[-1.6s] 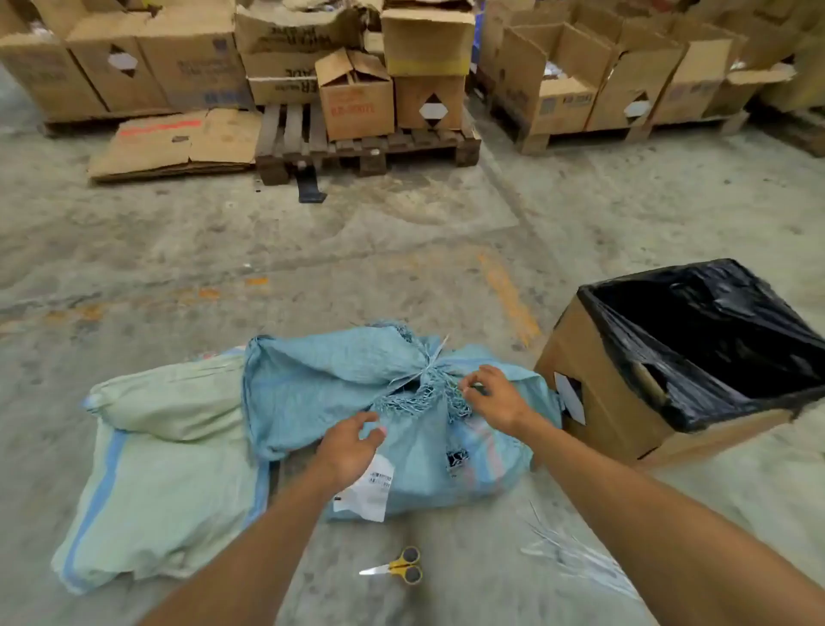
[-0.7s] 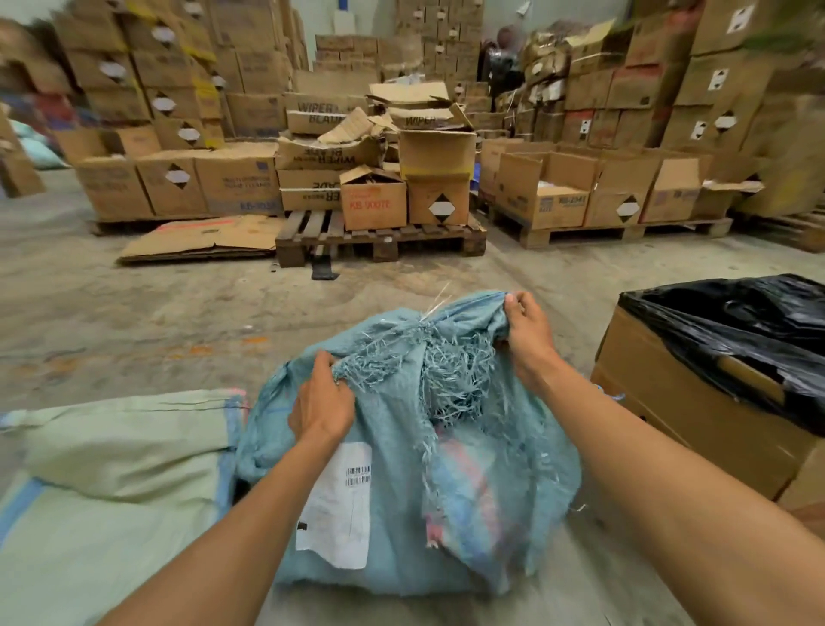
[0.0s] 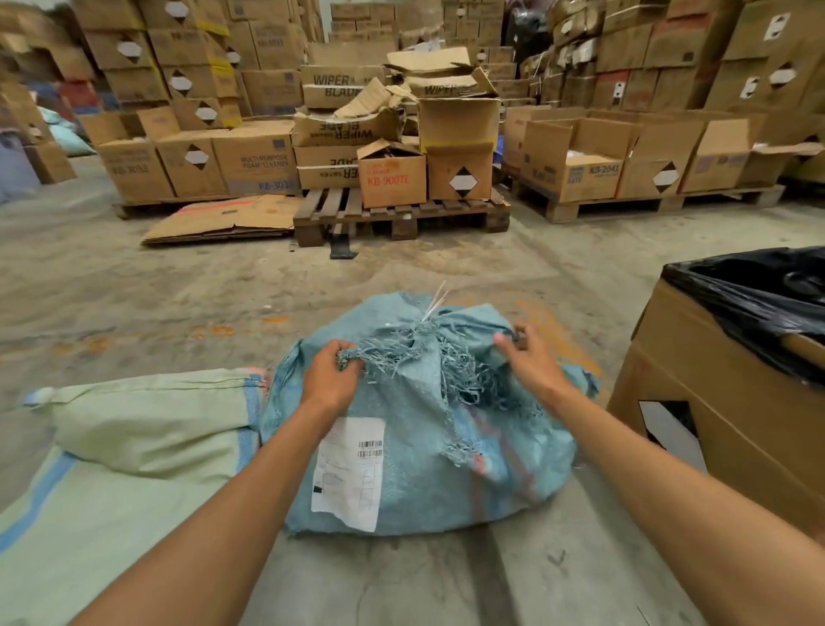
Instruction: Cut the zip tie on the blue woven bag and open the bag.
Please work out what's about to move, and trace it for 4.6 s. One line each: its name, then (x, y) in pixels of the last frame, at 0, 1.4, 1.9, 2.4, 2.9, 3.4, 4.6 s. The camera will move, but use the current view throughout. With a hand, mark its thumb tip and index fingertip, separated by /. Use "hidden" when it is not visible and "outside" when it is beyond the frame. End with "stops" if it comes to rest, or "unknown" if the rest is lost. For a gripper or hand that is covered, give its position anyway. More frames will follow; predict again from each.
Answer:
blue woven bag: (425, 419) (422, 450) (422, 450) (435, 433) stops
yellow-handled scissors: hidden outside (476, 497) (470, 389) (452, 390) (428, 396) (425, 394)
white zip tie: (431, 311) (431, 311) (431, 311) (430, 343) (416, 358) (408, 359) (402, 357)
left hand: (359, 356)/(358, 348) (358, 450)/(372, 391) (390, 397)/(391, 409) (423, 338)/(422, 351) (403, 374)/(414, 384) (409, 365)/(407, 367) (403, 362)/(404, 363)
right hand: (494, 336)/(501, 327) outside (476, 485)/(467, 454) (453, 400)/(457, 386) (439, 401)/(443, 389) (425, 409)/(432, 406) (428, 404)/(435, 401)

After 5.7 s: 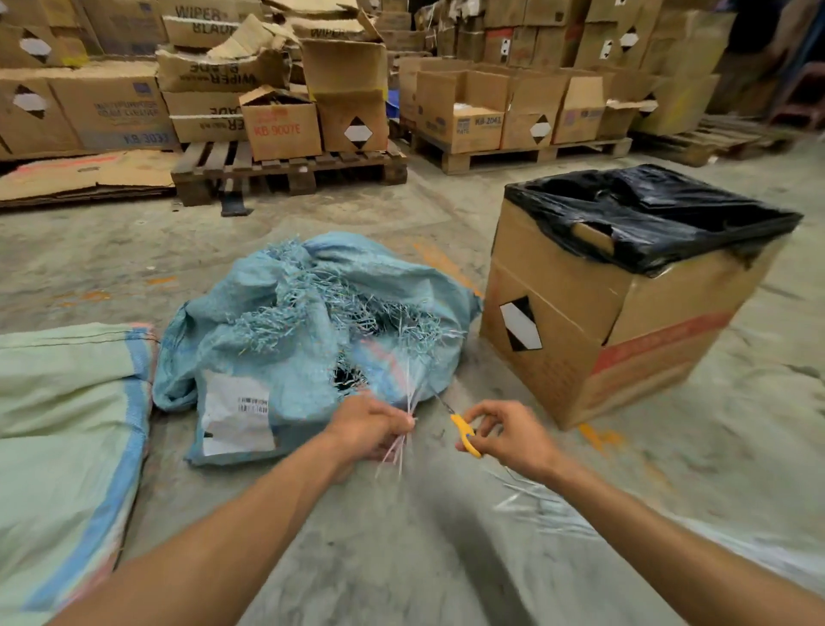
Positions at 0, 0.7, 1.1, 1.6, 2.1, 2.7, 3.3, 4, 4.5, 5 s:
blue woven bag: (309, 342) (309, 342) (309, 342) (309, 342) (335, 366) (316, 369) (337, 383) (347, 418) (341, 376) (360, 377)
yellow-handled scissors: (460, 426) (507, 543) (512, 543) hidden hidden hidden hidden hidden hidden hidden
white zip tie: (404, 426) (469, 550) (475, 552) hidden hidden hidden hidden hidden hidden hidden
left hand: (408, 429)/(409, 429) (478, 533)/(465, 536) (436, 443)/(437, 452) (294, 315)/(288, 292) (301, 304)/(271, 283) (328, 355)/(318, 346) (292, 289)/(260, 253) (345, 354)/(305, 323) (243, 261)/(267, 269) (259, 239)/(278, 263)
right hand: (464, 446)/(462, 433) (527, 562)/(526, 551) (469, 475)/(468, 458) (336, 267)/(345, 225) (406, 378)/(416, 375) (354, 335)/(340, 303) (408, 387)/(413, 371) (426, 348)/(427, 325) (443, 324)/(435, 309) (470, 290)/(494, 254)

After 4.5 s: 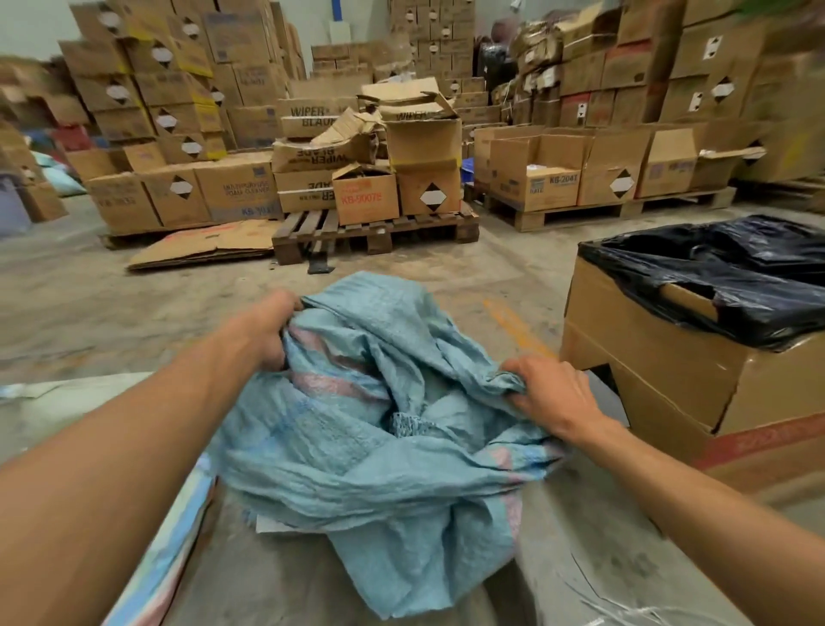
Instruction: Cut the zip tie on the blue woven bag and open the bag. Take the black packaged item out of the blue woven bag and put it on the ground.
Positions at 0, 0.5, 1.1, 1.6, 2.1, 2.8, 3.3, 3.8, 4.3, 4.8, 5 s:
blue woven bag: (393, 439) (412, 443) (418, 441) (405, 443) (408, 455) (411, 456) (405, 462) (405, 467) (424, 463) (419, 469) (428, 464)
left hand: (307, 319)/(327, 327) (320, 299)/(335, 322) (338, 354)/(322, 328) (316, 353)/(318, 375) (304, 297)/(333, 333) (289, 306)/(260, 326) (287, 400)/(322, 332) (344, 378)/(325, 331) (332, 370)/(333, 304) (322, 386)/(343, 313) (347, 375)/(348, 311)
right hand: (504, 391)/(497, 373) (536, 355)/(565, 315) (474, 300)/(458, 301) (522, 323)/(494, 307) (441, 369)/(438, 327) (467, 368)/(477, 373) (488, 372)/(466, 326) (407, 420)/(388, 400) (485, 445)/(487, 447) (496, 453)/(504, 467) (494, 465)/(513, 467)

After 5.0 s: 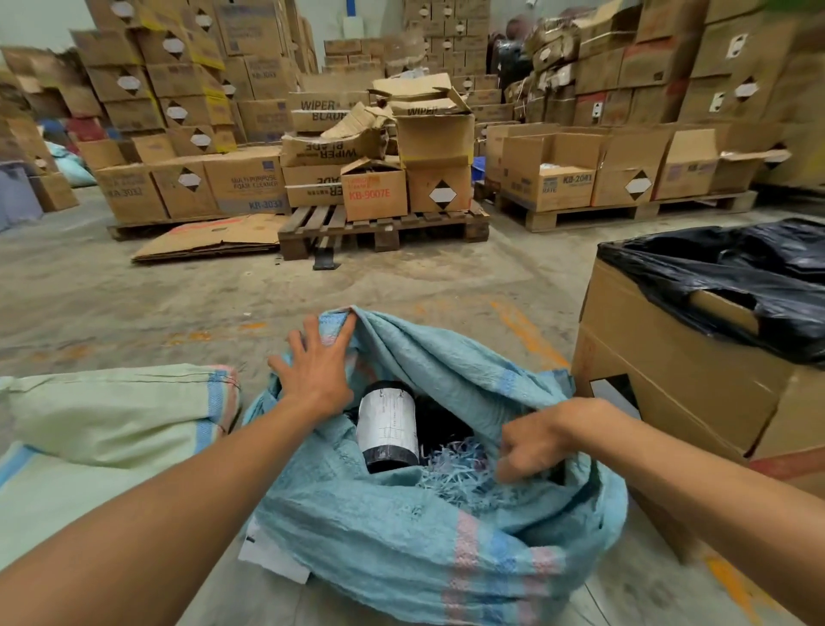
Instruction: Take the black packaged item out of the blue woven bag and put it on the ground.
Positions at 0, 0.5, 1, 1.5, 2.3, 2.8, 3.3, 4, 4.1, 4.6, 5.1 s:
blue woven bag: (432, 478) (416, 471) (396, 414) (394, 431) (380, 468) (397, 473) (395, 450) (400, 454) (404, 451) stops
black wrapped cylinder: (441, 426) (441, 426) (441, 426) (441, 426) (441, 426) (441, 426) (441, 426) (441, 426) (441, 426) (424, 406) (434, 407)
left hand: (348, 379)/(350, 310) (306, 397)/(332, 336) (261, 337)/(272, 322) (306, 341)/(298, 370) (262, 350)/(290, 389) (290, 435)/(287, 403) (311, 362)/(310, 346) (386, 422)/(372, 387) (373, 445)/(360, 359) (401, 413)/(388, 366) (409, 425)/(375, 376)
right hand: (503, 483)/(523, 485) (492, 385)/(471, 350) (513, 320)/(512, 322) (429, 336)/(438, 308) (362, 491)/(379, 480) (523, 414)/(496, 391) (490, 355)/(494, 358) (448, 432)/(445, 429) (481, 443)/(479, 436) (436, 397)/(423, 397) (425, 433)/(453, 400)

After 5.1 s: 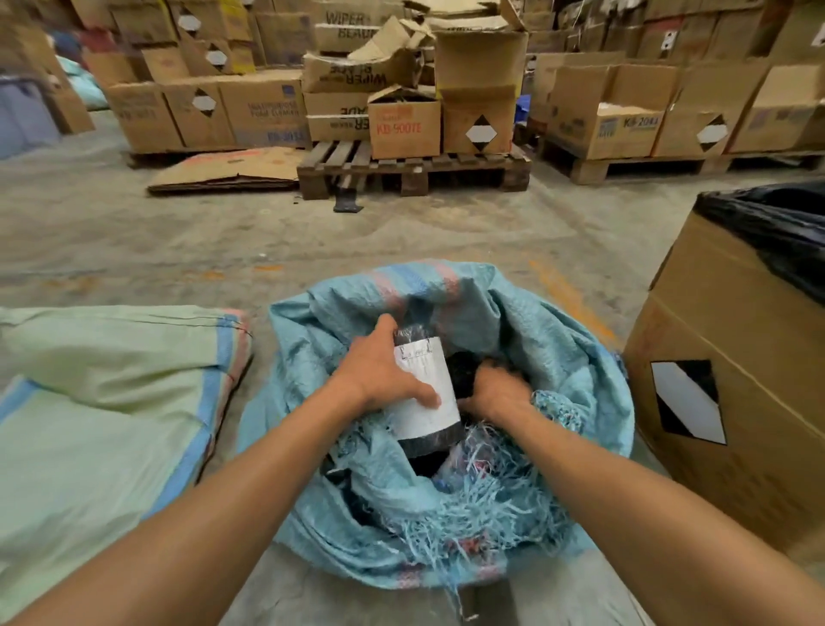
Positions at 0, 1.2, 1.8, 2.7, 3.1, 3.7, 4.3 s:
black wrapped cylinder with white label: (421, 391) outside outside stops
black wrapped cylinder: (467, 378) outside outside stops
black wrapped cylinder with white label: hidden hidden hidden (464, 404) (458, 354) (465, 308) (502, 250)
flat black package with torn white label: hidden (416, 430) (416, 430) (418, 397) (415, 386) (409, 331) (399, 229)
left hand: (441, 401)/(402, 339) outside (395, 449)/(386, 455) (400, 418)/(377, 370) (409, 407)/(377, 367) (410, 337)/(374, 316) (398, 251)/(396, 246)
right hand: (452, 404)/(486, 369) outside/(391, 625) (456, 425)/(479, 457) (463, 415)/(479, 403) (464, 357)/(473, 341) (489, 300)/(488, 294) (536, 235)/(537, 230)

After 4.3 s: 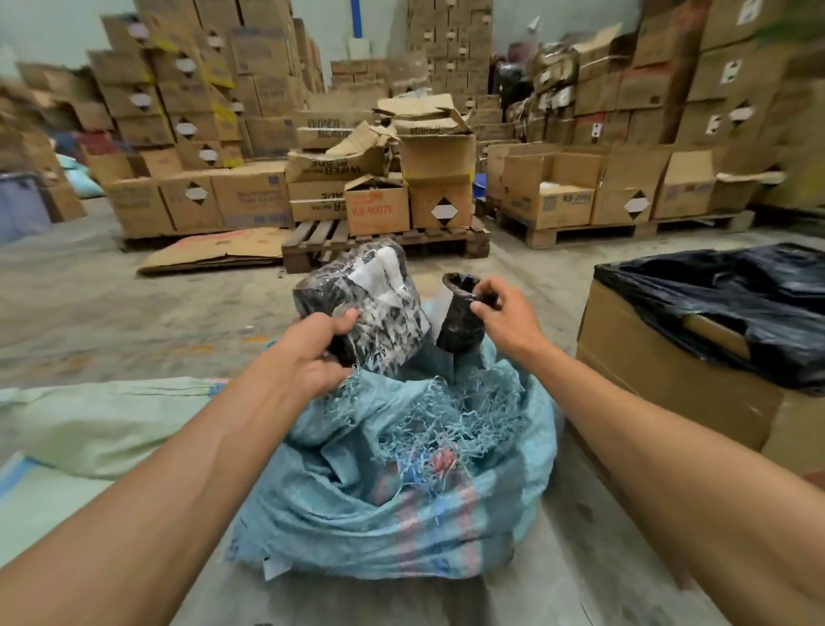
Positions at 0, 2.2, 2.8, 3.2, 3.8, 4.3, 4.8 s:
black wrapped cylinder with white label: (459, 314) (455, 625) outside outside outside hidden hidden
flat black package with torn white label: (365, 307) outside outside outside hidden hidden hidden
black package with white label scraps: hidden hidden hidden hidden (414, 449) (387, 441) (387, 416)
black wrapped cylinder with white label: hidden hidden hidden hidden hidden (507, 367) (480, 374)
left hand: (365, 323)/(364, 319) outside outside (415, 484)/(417, 484) (416, 461)/(379, 467) (374, 464)/(368, 439) (375, 453)/(366, 440)
right hand: (473, 304)/(473, 300) outside outside (446, 432)/(436, 415) (468, 433)/(474, 428) (496, 415)/(483, 398) (501, 411)/(502, 391)

